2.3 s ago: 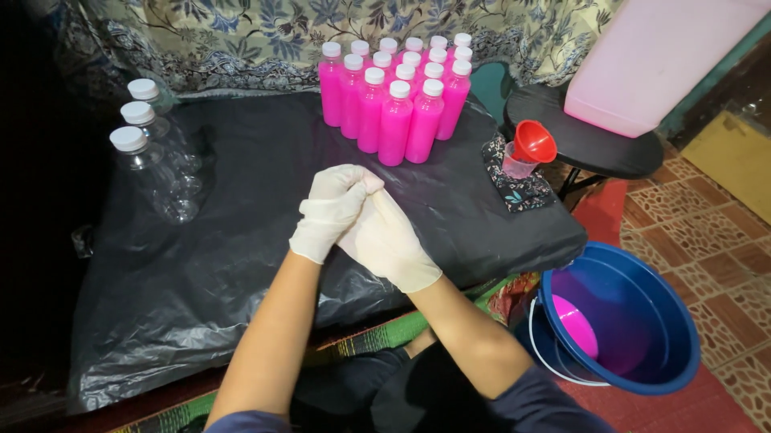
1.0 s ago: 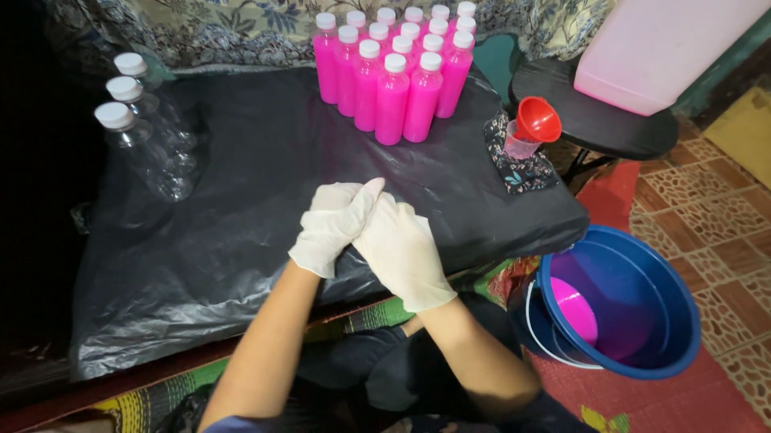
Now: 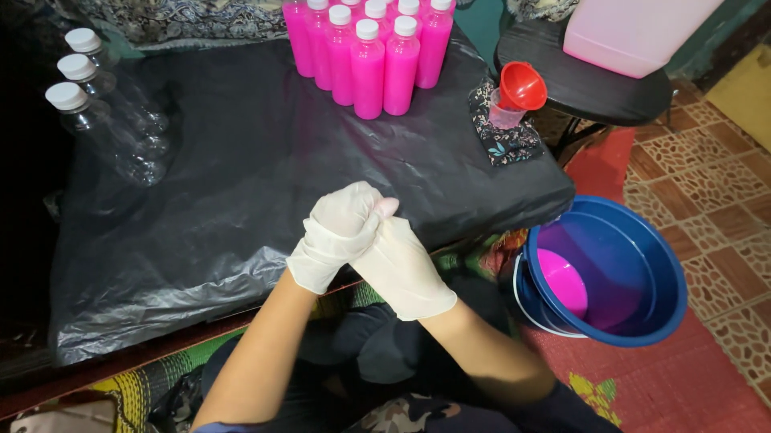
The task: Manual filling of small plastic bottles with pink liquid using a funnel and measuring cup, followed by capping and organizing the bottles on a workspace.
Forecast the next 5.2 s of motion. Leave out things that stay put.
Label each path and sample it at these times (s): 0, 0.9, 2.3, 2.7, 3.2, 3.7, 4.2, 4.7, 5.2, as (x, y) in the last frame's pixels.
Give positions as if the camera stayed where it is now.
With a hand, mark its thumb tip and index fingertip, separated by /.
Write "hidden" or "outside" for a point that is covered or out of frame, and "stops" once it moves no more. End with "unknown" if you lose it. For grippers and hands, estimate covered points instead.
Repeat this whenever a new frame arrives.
white latex glove: (400, 267) (387, 275) (383, 224) (372, 224) (320, 212) (361, 219) (359, 231) stops
white latex glove: (337, 233) (292, 199) (311, 209) (288, 182) (284, 195) (305, 184) (250, 178) (312, 214) (326, 226)
left hand: (391, 195)/(376, 223) (345, 163)/(329, 175) (359, 165)/(355, 183) (329, 147)/(312, 164) (344, 161)/(328, 180) (371, 145)/(363, 168) (260, 104)/(287, 101) (257, 161)/(310, 120) (276, 182)/(314, 141)
right hand: (409, 262)/(405, 237) (447, 300)/(449, 268) (448, 309)/(446, 261) (374, 286)/(369, 227) (378, 314)/(360, 249) (396, 188)/(387, 149) (387, 169)/(389, 152) (378, 160)/(372, 163) (366, 155)/(358, 157)

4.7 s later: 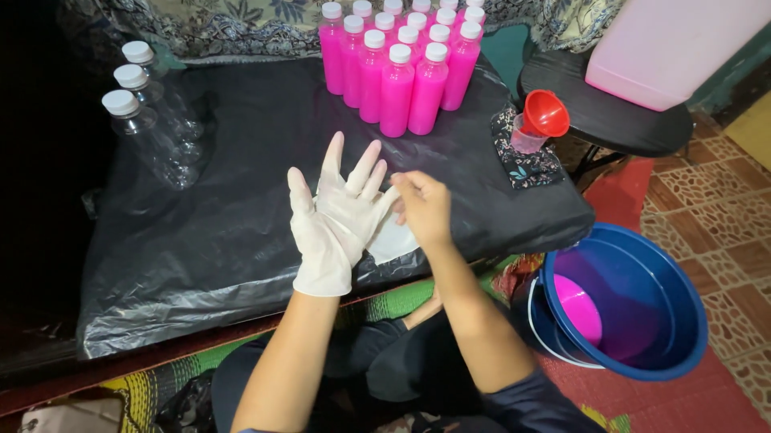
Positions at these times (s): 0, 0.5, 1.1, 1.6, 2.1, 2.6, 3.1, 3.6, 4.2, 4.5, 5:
white latex glove: (335, 223) (346, 236) (356, 242) (366, 237) (369, 239) (379, 237) (359, 236) (388, 246) (350, 213) (367, 207) (393, 198)
left hand: (289, 170)/(338, 135) (304, 191)/(340, 154) (330, 194)/(361, 166) (348, 186)/(387, 150) (358, 189)/(373, 189) (369, 170)/(390, 155) (335, 173)/(357, 166) (380, 205)/(399, 183) (342, 166)/(357, 154) (399, 181)/(405, 168) (410, 226)/(414, 212)
right hand: (398, 175)/(392, 178) (387, 170)/(379, 171) (381, 160)/(376, 164) (377, 150)/(372, 143) (377, 155)/(373, 154) (381, 132)/(376, 139) (414, 149)/(399, 146) (414, 138)/(405, 161) (351, 255)/(354, 246) (377, 202)/(375, 210) (416, 169)/(413, 173)

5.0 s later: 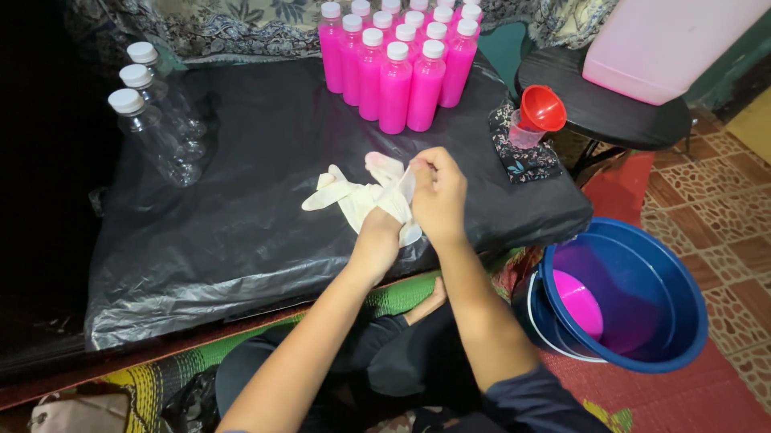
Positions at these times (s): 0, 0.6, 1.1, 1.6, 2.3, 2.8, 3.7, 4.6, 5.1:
white latex glove: (355, 204) (355, 204) (355, 204) (355, 204) (355, 204) (355, 204) (355, 204) (405, 240) (383, 120)
white latex glove: (393, 189) (367, 180) (388, 218) (363, 226) (398, 180) (380, 201) (383, 135) (408, 233) (373, 109)
left hand: (410, 216)/(413, 203) (388, 205)/(382, 196) (372, 235)/(367, 210) (375, 238)/(369, 197) (378, 234)/(349, 179) (381, 250)/(360, 192) (381, 142)/(374, 135) (386, 220)/(392, 222) (355, 137)/(355, 129)
right hand: (415, 160)/(412, 164) (370, 221)/(368, 229) (418, 141)/(415, 131) (403, 153)/(368, 161) (382, 158)/(381, 157) (380, 182)/(379, 158) (394, 154)/(395, 112) (439, 219)/(438, 224) (414, 132)/(409, 129)

